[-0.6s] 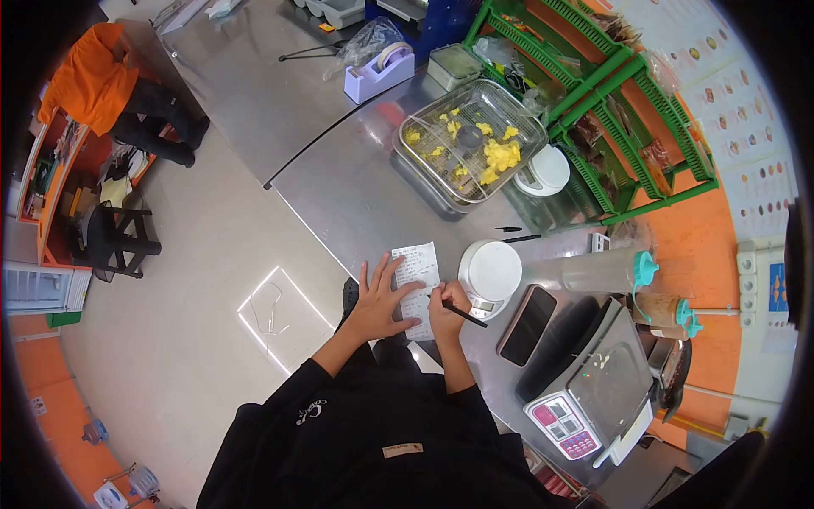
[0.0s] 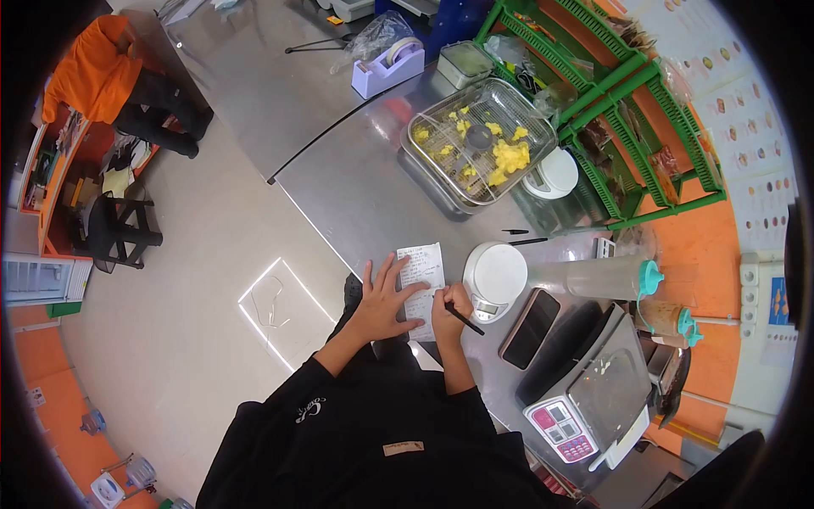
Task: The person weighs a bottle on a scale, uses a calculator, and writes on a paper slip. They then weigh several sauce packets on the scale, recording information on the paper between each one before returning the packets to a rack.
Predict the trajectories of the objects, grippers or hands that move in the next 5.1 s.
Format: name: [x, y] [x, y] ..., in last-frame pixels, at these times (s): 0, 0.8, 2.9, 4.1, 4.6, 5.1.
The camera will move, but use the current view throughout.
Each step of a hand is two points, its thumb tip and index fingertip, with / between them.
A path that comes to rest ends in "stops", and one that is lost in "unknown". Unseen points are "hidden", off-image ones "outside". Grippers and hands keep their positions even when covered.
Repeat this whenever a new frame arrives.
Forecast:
black pen: [460, 317] [483, 321] hidden hidden hidden [596, 216]
white handwritten paper slip: [423, 288] [424, 287] hidden hidden [413, 237] [412, 248]

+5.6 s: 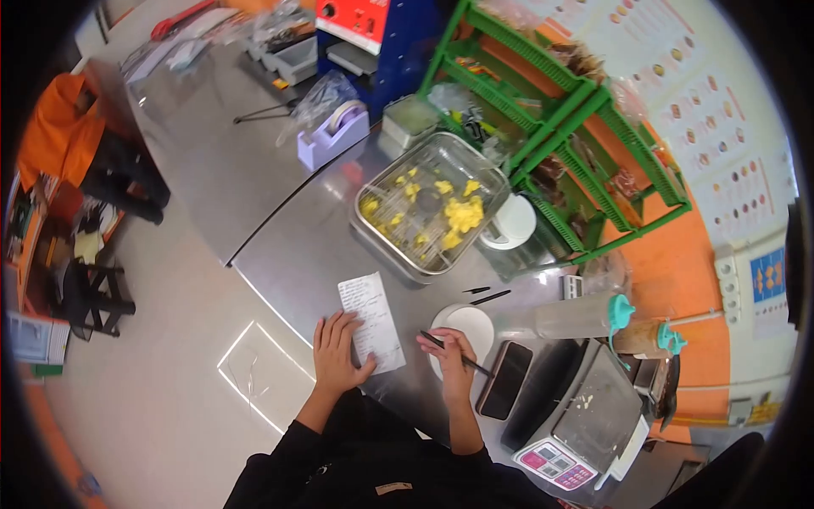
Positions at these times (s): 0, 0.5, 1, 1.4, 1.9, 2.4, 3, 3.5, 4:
black pen: [458, 355] [411, 344] [408, 348] [409, 350] [410, 351] [413, 354] [407, 355] [406, 352] [481, 399]
right hand: [449, 334]/[436, 334] [384, 320]/[394, 334] [387, 320]/[393, 335] [388, 321]/[394, 335] [390, 323]/[395, 336] [389, 326]/[396, 340] [387, 328]/[395, 339] [393, 335]/[389, 346] [478, 405]/[484, 406]

